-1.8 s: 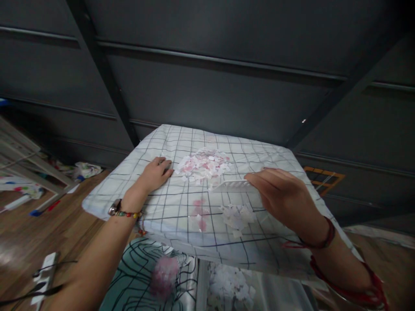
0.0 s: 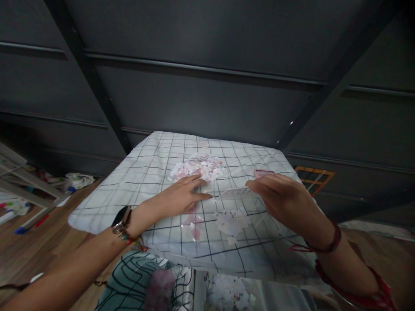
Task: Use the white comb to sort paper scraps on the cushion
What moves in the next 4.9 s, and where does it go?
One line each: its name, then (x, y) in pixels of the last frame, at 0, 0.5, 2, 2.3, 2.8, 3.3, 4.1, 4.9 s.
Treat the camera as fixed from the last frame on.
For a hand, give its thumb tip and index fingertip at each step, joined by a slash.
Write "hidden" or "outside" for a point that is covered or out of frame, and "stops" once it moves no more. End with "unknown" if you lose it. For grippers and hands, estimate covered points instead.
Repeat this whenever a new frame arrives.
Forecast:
white plastic comb: (236, 193) (236, 190) (233, 190) (231, 192) (232, 197) (233, 200) (228, 186) (230, 187)
left hand: (196, 202)/(211, 198) (196, 205)/(210, 203) (197, 207)/(207, 208) (198, 209)/(208, 209) (193, 203)/(206, 203) (192, 199)/(205, 197) (167, 172)/(165, 161) (167, 174)/(164, 164)
right hand: (263, 186)/(245, 191) (264, 185)/(247, 190) (258, 186)/(242, 188) (254, 187)/(239, 189) (256, 191)/(241, 196) (261, 191)/(244, 197) (256, 179)/(238, 183) (261, 180)/(242, 185)

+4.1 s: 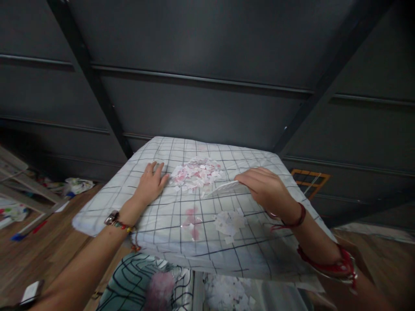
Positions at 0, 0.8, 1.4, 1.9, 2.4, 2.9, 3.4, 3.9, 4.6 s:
white plastic comb: (224, 187) (227, 188) (239, 203) (227, 180) (224, 178) (225, 181) (222, 185) (222, 182) (244, 198)
right hand: (250, 180)/(234, 184) (254, 181)/(238, 186) (264, 190)/(249, 197) (245, 172)/(234, 175) (241, 173)/(229, 175) (244, 176)/(231, 178) (242, 181)/(229, 182) (243, 177)/(231, 179) (265, 190)/(251, 193)

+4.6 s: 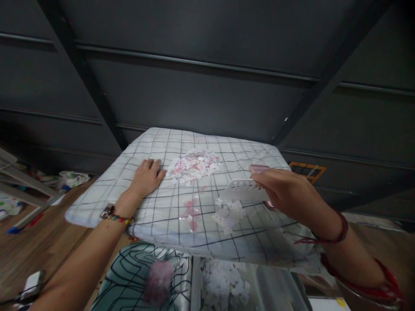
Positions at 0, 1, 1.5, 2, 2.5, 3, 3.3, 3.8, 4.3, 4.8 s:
white plastic comb: (243, 190) (224, 173) (218, 173) (208, 184) (214, 180) (213, 171) (193, 176) (196, 175) (203, 180) (207, 179)
right hand: (265, 181)/(250, 185) (244, 167)/(233, 170) (238, 168)/(225, 172) (232, 176)/(216, 181) (236, 173)/(223, 176) (230, 164)/(218, 167) (211, 167)/(200, 173) (215, 167)/(204, 174) (225, 170)/(210, 176) (227, 169)/(212, 174)

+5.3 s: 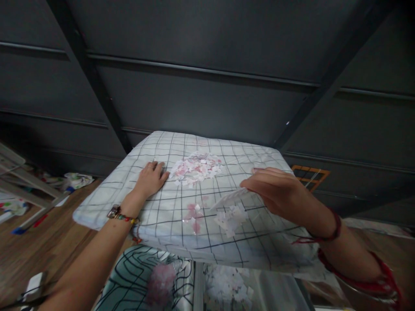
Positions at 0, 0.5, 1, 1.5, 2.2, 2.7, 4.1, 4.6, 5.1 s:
white plastic comb: (231, 198) (236, 197) (239, 199) (240, 206) (263, 250) (266, 234) (202, 199) (164, 226) (165, 236)
small pile of white paper scraps: (231, 219) (231, 219) (232, 218) (239, 228) (239, 278) hidden hidden hidden hidden
small pile of pink paper scraps: (194, 218) (194, 218) (194, 218) (194, 218) (194, 218) (194, 218) (194, 218) (178, 235) hidden
left hand: (166, 173)/(163, 165) (166, 172)/(163, 164) (166, 172)/(164, 164) (166, 172)/(164, 164) (166, 172)/(164, 165) (166, 172)/(164, 165) (151, 176)/(152, 168) (146, 180)/(148, 172) (146, 181)/(148, 173)
right hand: (254, 183)/(238, 191) (259, 185)/(247, 195) (259, 183)/(247, 193) (261, 192)/(248, 201) (301, 245)/(273, 253) (301, 231)/(276, 233) (226, 198)/(211, 198) (191, 231)/(174, 227) (190, 229)/(179, 226)

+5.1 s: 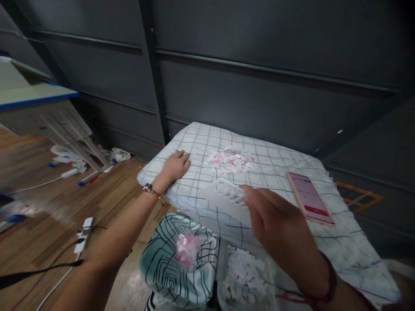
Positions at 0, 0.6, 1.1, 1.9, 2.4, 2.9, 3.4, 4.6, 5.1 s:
white plastic comb: (227, 197) (256, 159) (258, 159) (257, 148) (258, 150) (264, 155) (262, 163) (270, 168) (261, 170)
large pile of mixed pink and white paper scraps: (231, 162) (228, 158) (232, 158) (232, 159) (232, 159) (234, 160) (238, 157) stops
left hand: (188, 161)/(188, 155) (190, 154)/(191, 151) (201, 144)/(201, 142) (203, 146)/(201, 143) stops
right hand: (252, 194)/(236, 193) (276, 154)/(261, 152) (279, 159)/(260, 155) (274, 154)/(260, 154) (278, 153)/(264, 154) (283, 154)/(269, 152) (283, 160)/(267, 159) (288, 165)/(275, 165) (281, 166)/(267, 168)

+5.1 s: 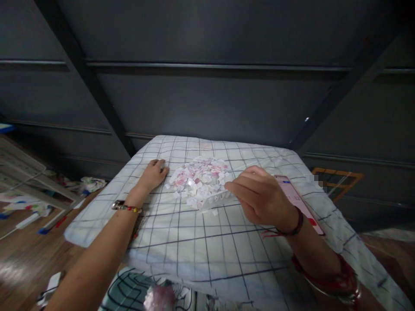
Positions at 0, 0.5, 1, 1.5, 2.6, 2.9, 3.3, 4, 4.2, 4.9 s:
white plastic comb: (217, 200) (212, 205) (209, 202) (236, 195) (235, 190) (235, 193) (241, 200) (235, 200) (225, 201) (212, 203)
right hand: (241, 189)/(225, 194) (234, 194)/(220, 200) (236, 195)/(220, 198) (254, 184)/(243, 187) (255, 182)/(243, 185) (254, 183)/(243, 187) (256, 184)/(245, 189) (252, 187)/(241, 191) (244, 190)/(230, 195) (234, 198)/(219, 199)

